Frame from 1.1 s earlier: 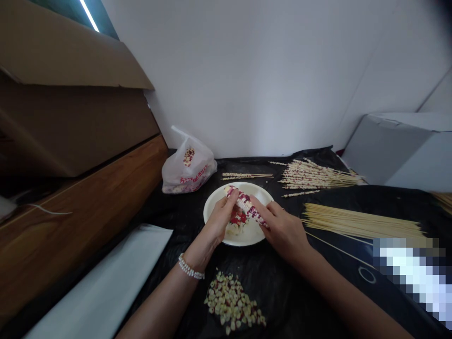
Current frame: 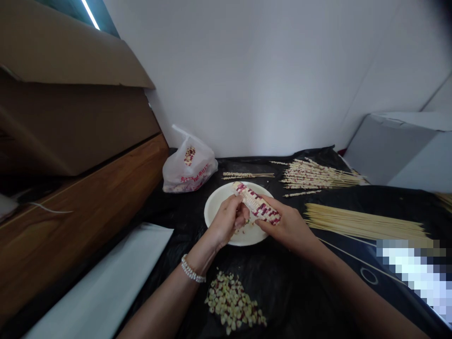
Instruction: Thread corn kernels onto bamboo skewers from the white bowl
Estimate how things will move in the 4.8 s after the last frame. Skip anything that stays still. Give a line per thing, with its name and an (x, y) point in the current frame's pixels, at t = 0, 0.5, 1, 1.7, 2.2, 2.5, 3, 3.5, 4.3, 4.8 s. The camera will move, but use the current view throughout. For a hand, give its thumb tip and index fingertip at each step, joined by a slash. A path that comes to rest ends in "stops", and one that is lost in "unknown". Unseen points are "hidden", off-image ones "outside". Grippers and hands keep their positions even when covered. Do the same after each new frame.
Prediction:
left hand: (243, 192)/(246, 212) (239, 189)/(242, 215) (234, 186)/(242, 208) (238, 190)/(237, 213) (235, 189)/(236, 208) (236, 191)/(236, 210) (234, 188)/(236, 208) (233, 194)/(237, 208) (240, 193)/(237, 205) (235, 189)/(239, 212)

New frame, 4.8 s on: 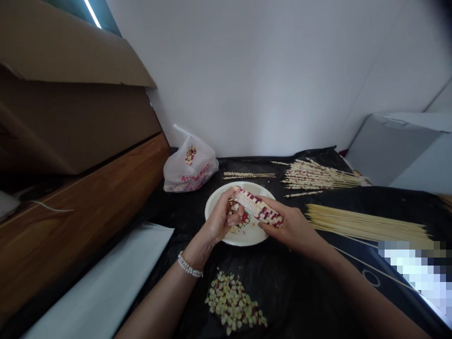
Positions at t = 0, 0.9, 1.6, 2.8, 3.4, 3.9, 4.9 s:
left hand: (236, 189)/(240, 212) (232, 186)/(237, 210) (237, 191)/(235, 205) (239, 204)/(235, 203) (231, 197)/(231, 203) (230, 189)/(232, 201) (229, 197)/(230, 202)

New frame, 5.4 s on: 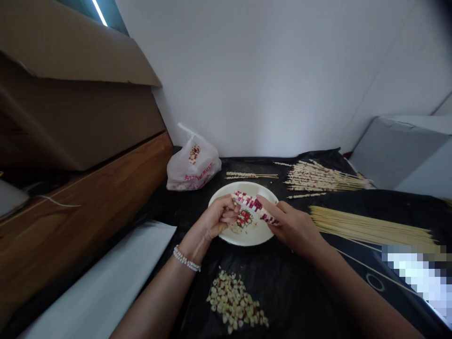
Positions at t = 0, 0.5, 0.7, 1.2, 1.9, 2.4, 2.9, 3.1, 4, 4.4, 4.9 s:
left hand: (235, 207)/(232, 205) (235, 197)/(235, 202) (238, 201)/(237, 205) (239, 190)/(240, 205) (240, 203)/(239, 207) (238, 198)/(240, 209) unknown

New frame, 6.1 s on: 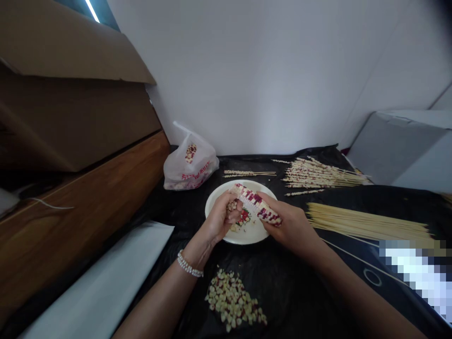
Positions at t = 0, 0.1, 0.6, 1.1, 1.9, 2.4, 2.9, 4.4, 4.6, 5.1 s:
left hand: (240, 194)/(238, 205) (239, 192)/(239, 204) (245, 192)/(239, 204) (242, 194)/(242, 206) (246, 197)/(243, 212) (243, 193)/(247, 212) (251, 198)/(245, 214) (252, 200)/(246, 215) (252, 203)/(248, 207) (248, 195)/(248, 213)

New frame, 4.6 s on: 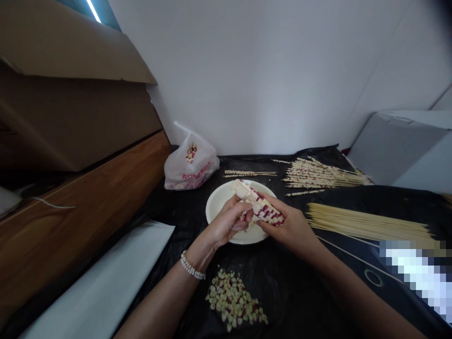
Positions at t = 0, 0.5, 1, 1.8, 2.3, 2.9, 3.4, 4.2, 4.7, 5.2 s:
left hand: (253, 204)/(249, 207) (249, 195)/(249, 213) (251, 200)/(253, 198) (255, 197)/(253, 209) (253, 196)/(249, 212) (255, 198)/(248, 209) (249, 197)/(244, 215) (255, 202)/(249, 211) (252, 201)/(249, 217) (257, 211)/(255, 217)

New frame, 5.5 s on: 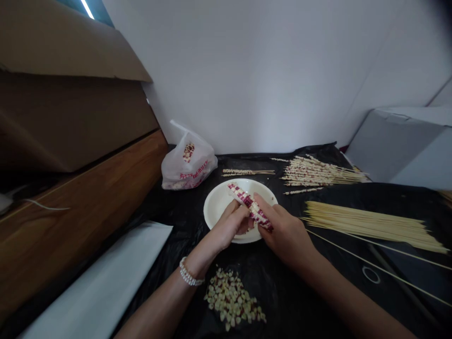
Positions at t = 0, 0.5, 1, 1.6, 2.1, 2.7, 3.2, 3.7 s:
left hand: (253, 213)/(252, 217) (253, 212)/(252, 208) (253, 213)/(251, 210) (257, 204)/(253, 206) (252, 213)/(250, 212) (248, 193)/(250, 208) (252, 197)/(246, 214) (249, 199)/(246, 217)

